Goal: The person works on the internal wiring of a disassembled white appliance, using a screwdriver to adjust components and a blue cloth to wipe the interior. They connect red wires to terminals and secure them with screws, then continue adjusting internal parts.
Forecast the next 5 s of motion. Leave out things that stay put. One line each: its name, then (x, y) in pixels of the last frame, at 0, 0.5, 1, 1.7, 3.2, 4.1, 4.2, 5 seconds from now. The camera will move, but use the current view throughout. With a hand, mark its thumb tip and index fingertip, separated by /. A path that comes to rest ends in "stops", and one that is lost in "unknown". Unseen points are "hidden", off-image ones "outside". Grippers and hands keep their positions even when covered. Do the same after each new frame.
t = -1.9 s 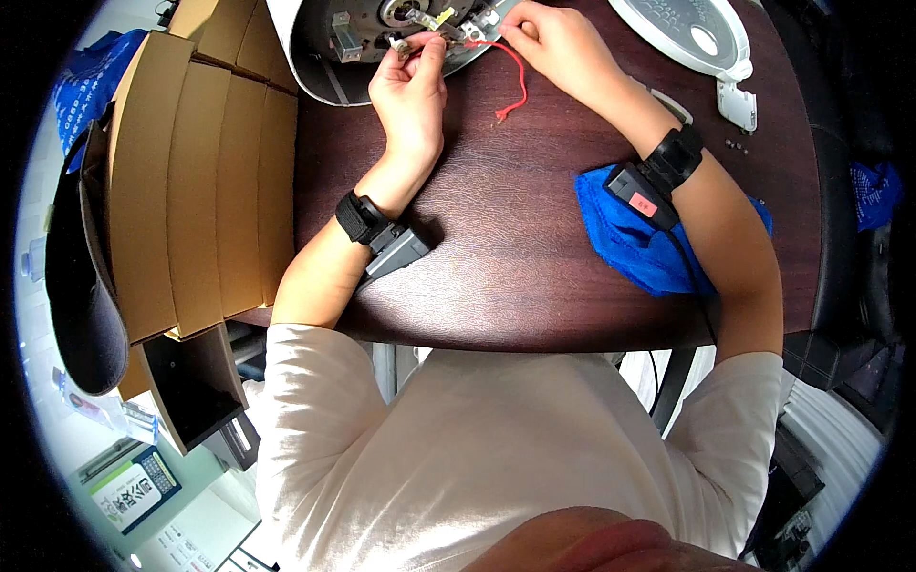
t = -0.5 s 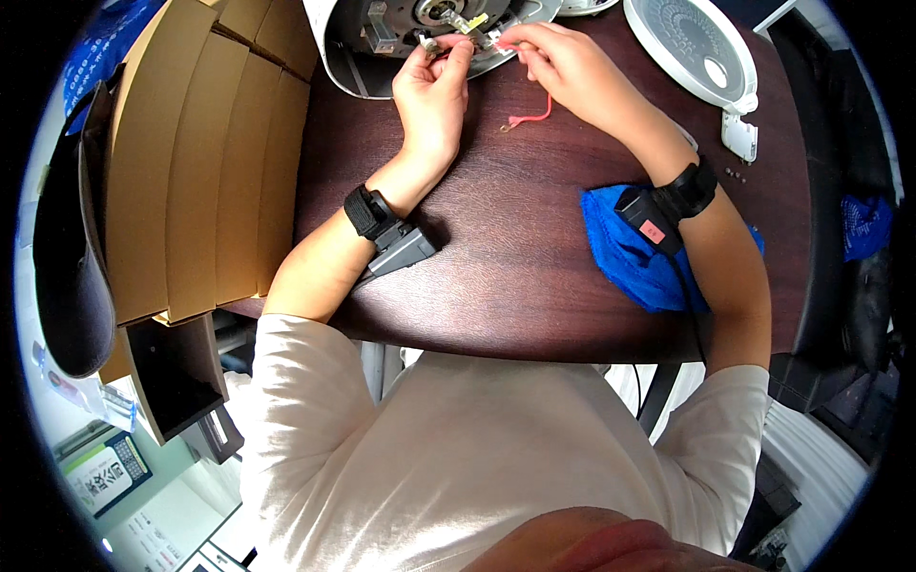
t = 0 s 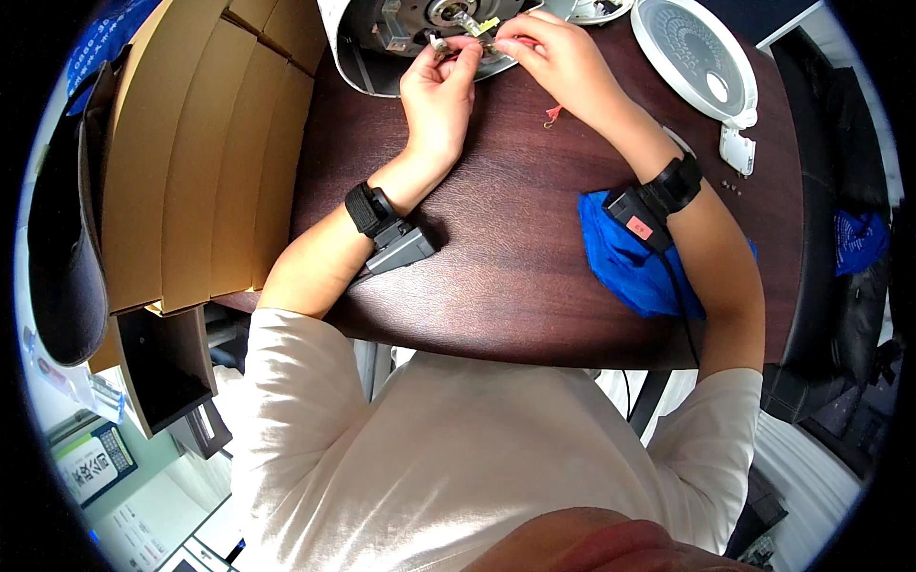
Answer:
red jumper wire with ring terminals: (555, 110) (551, 108) (550, 109) (551, 110) (543, 75) (545, 104) (545, 102) (539, 99)
right hand: (500, 46)/(501, 38) (491, 42)/(493, 33) (490, 43)/(490, 34) (488, 42)/(489, 34) (526, 131)/(537, 116) (500, 51)/(500, 52) (499, 49)/(500, 51) (494, 42)/(494, 33)

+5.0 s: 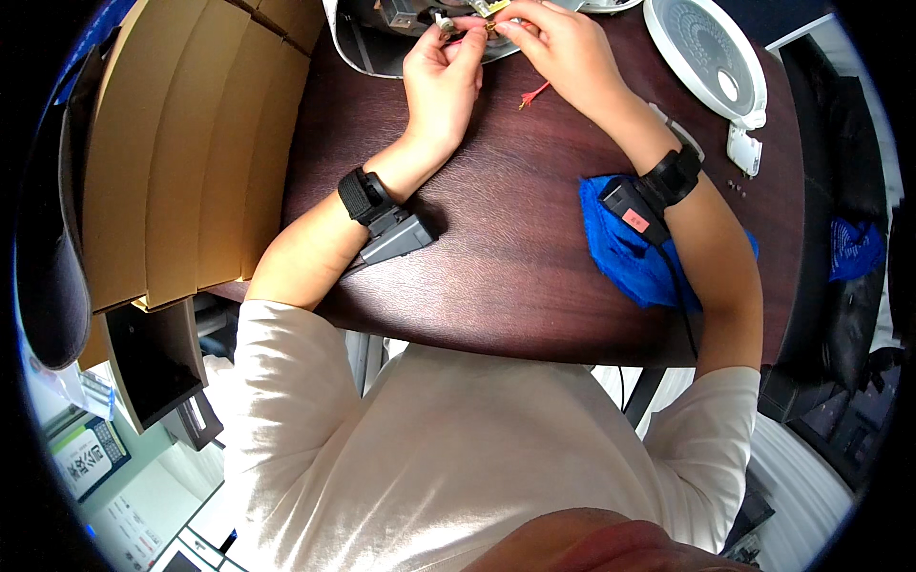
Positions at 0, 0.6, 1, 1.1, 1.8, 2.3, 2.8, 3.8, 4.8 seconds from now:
red jumper wire with ring terminals: (545, 86) (544, 89) (544, 84) (545, 85) (548, 85) (554, 115) (558, 119) (563, 123) (555, 93)
left hand: (482, 27)/(486, 25) (484, 28)/(484, 23) (484, 30)/(483, 25) (484, 30)/(483, 24) (472, 35)/(474, 33) (480, 59)/(491, 62) (490, 66)/(501, 67) (490, 69)/(497, 73) (474, 70)/(482, 74)
right hand: (501, 25)/(501, 16) (498, 28)/(500, 17) (500, 27)/(500, 16) (500, 27)/(499, 17) (497, 31)/(500, 19) (501, 66)/(501, 55) (510, 68)/(512, 58) (508, 74)/(510, 61) (743, 195)/(745, 192)

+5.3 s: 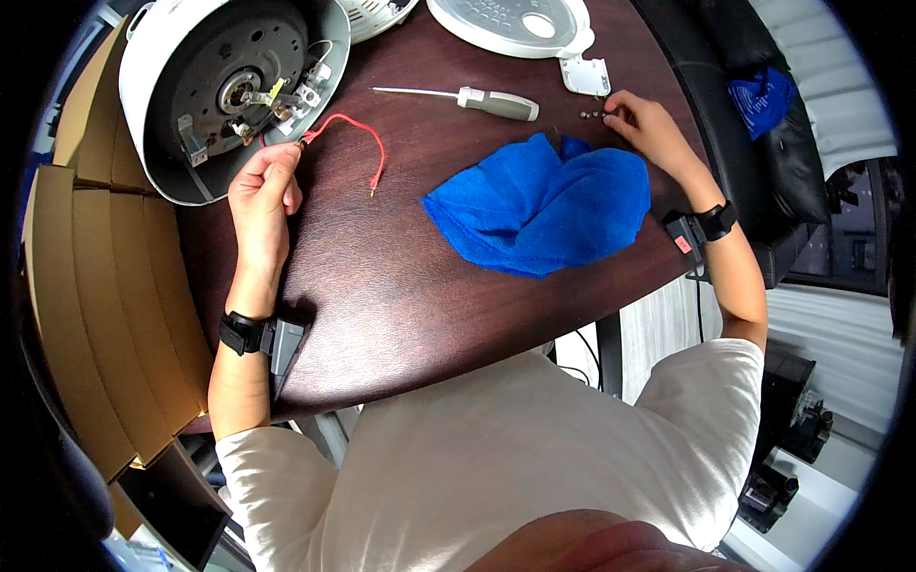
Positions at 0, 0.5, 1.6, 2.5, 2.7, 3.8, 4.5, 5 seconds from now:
red jumper wire with ring terminals: (369, 130) (367, 133) (362, 107) (367, 106) (366, 105) (366, 100) (363, 98) (351, 92)
small silver screw: (603, 114) (605, 121) hidden (366, 218) (364, 216) (349, 200) (330, 171) (318, 136)
left hand: (288, 148)/(300, 149) (285, 149)/(297, 148) (308, 141)/(316, 139) (309, 138)/(316, 134) stops
right hand: (609, 117)/(612, 111) (613, 120)/(610, 112) (384, 211)/(390, 198) (376, 213)/(378, 200) (375, 211)/(377, 197) (351, 196)/(358, 187) (338, 173)/(339, 162) (325, 137)/(327, 126)

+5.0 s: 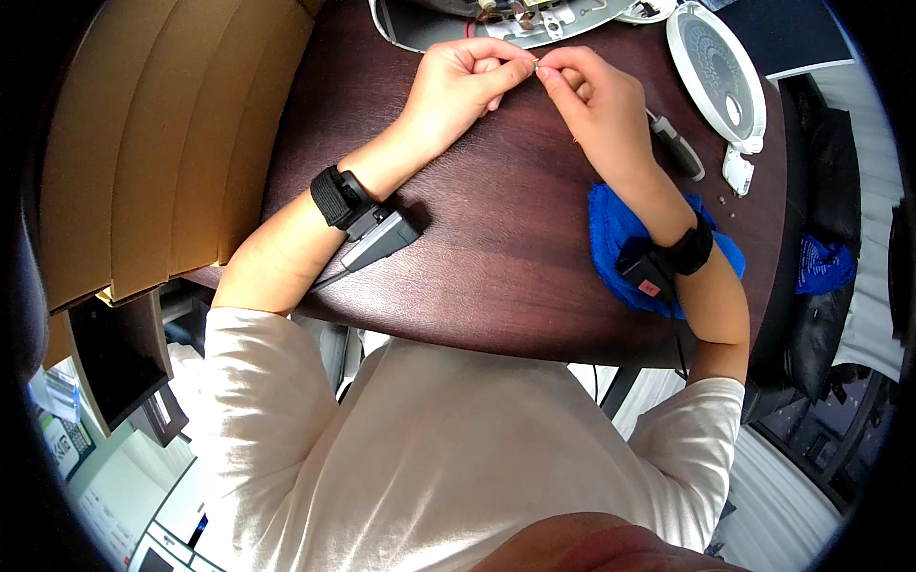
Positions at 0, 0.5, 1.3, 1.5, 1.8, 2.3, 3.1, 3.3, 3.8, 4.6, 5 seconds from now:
red jumper wire with ring terminals: (590, 56) (584, 44) (576, 144) (577, 143) (577, 142) (575, 141) (578, 128) (580, 127) (569, 68) (579, 80) (539, 67)
small silver screw: (537, 67) (541, 66) (542, 70) (541, 71) (542, 70) (543, 70) (547, 71) (547, 73) (543, 69) (530, 41) (528, 40)
left hand: (530, 65)/(535, 63) (531, 71)/(537, 66) (534, 78)/(538, 72) (536, 80)/(537, 73) (537, 80)/(537, 74) (532, 77)/(535, 72) (538, 79)/(541, 81) (538, 83)/(539, 83) (531, 81)/(529, 79) (523, 44)/(519, 47) (517, 40)/(510, 40)
right hand: (542, 73)/(546, 65) (544, 73)/(551, 64) (548, 75)/(553, 66) (548, 76)/(553, 68) (547, 76)/(555, 69) (549, 75)/(556, 70) (555, 75)/(558, 66) (555, 74)/(558, 66) (557, 79)/(561, 59) (571, 75)/(583, 82) (541, 54)/(552, 36)

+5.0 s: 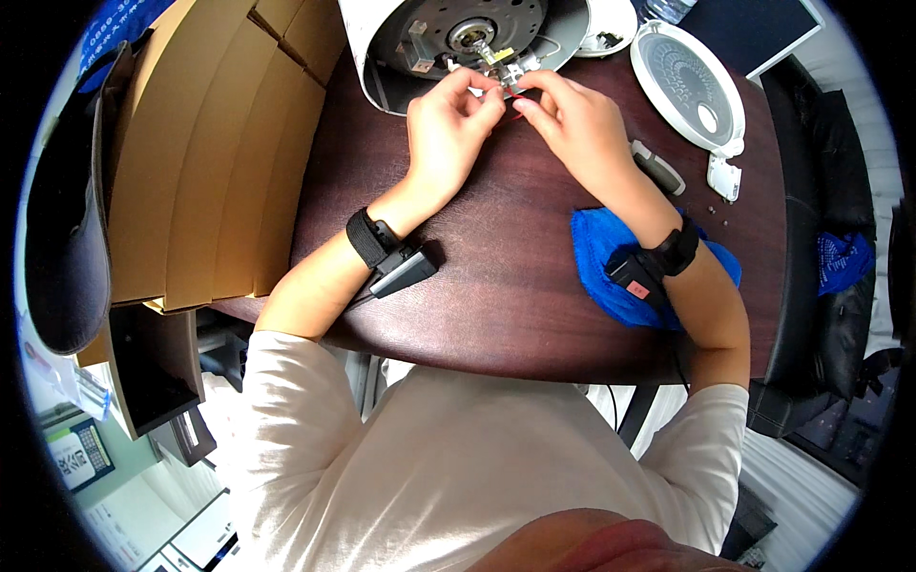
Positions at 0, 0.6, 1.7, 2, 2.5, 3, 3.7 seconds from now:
red jumper wire with ring terminals: (520, 114) (511, 108) (505, 103) (506, 104) (505, 104) (504, 102) (508, 97)
left hand: (499, 93)/(494, 93) (492, 88)/(484, 73) (489, 98)/(485, 79) (489, 98)/(485, 76) (485, 92)/(485, 72) (485, 87)/(482, 72) (479, 91)/(478, 68)
right hand: (519, 102)/(526, 85) (506, 79)/(511, 73) (506, 76)/(512, 71) (505, 75)/(513, 70) (501, 74)/(508, 71) (502, 72)/(507, 66) (621, 133)/(638, 128)

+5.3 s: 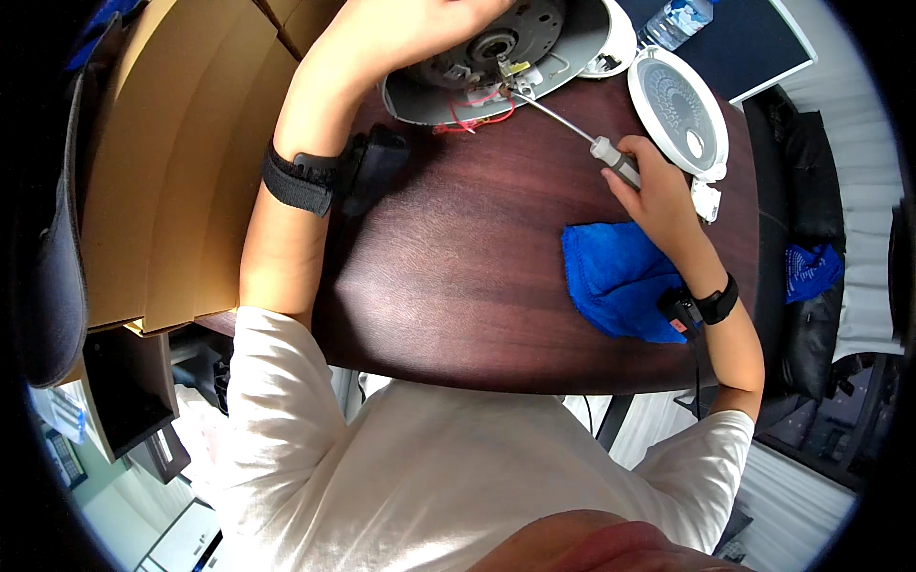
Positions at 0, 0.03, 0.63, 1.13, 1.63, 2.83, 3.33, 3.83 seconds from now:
gray and white screwdriver: (603, 149) (602, 149) (597, 158) (550, 190) (575, 187) (595, 166) (598, 158) (559, 187)
right hand: (610, 172)/(623, 146) (610, 172)/(622, 146) (599, 179)/(613, 164) (548, 204)/(530, 217) (580, 195)/(563, 208) (593, 186)/(604, 166) (595, 177)/(606, 154) (560, 194)/(542, 202)

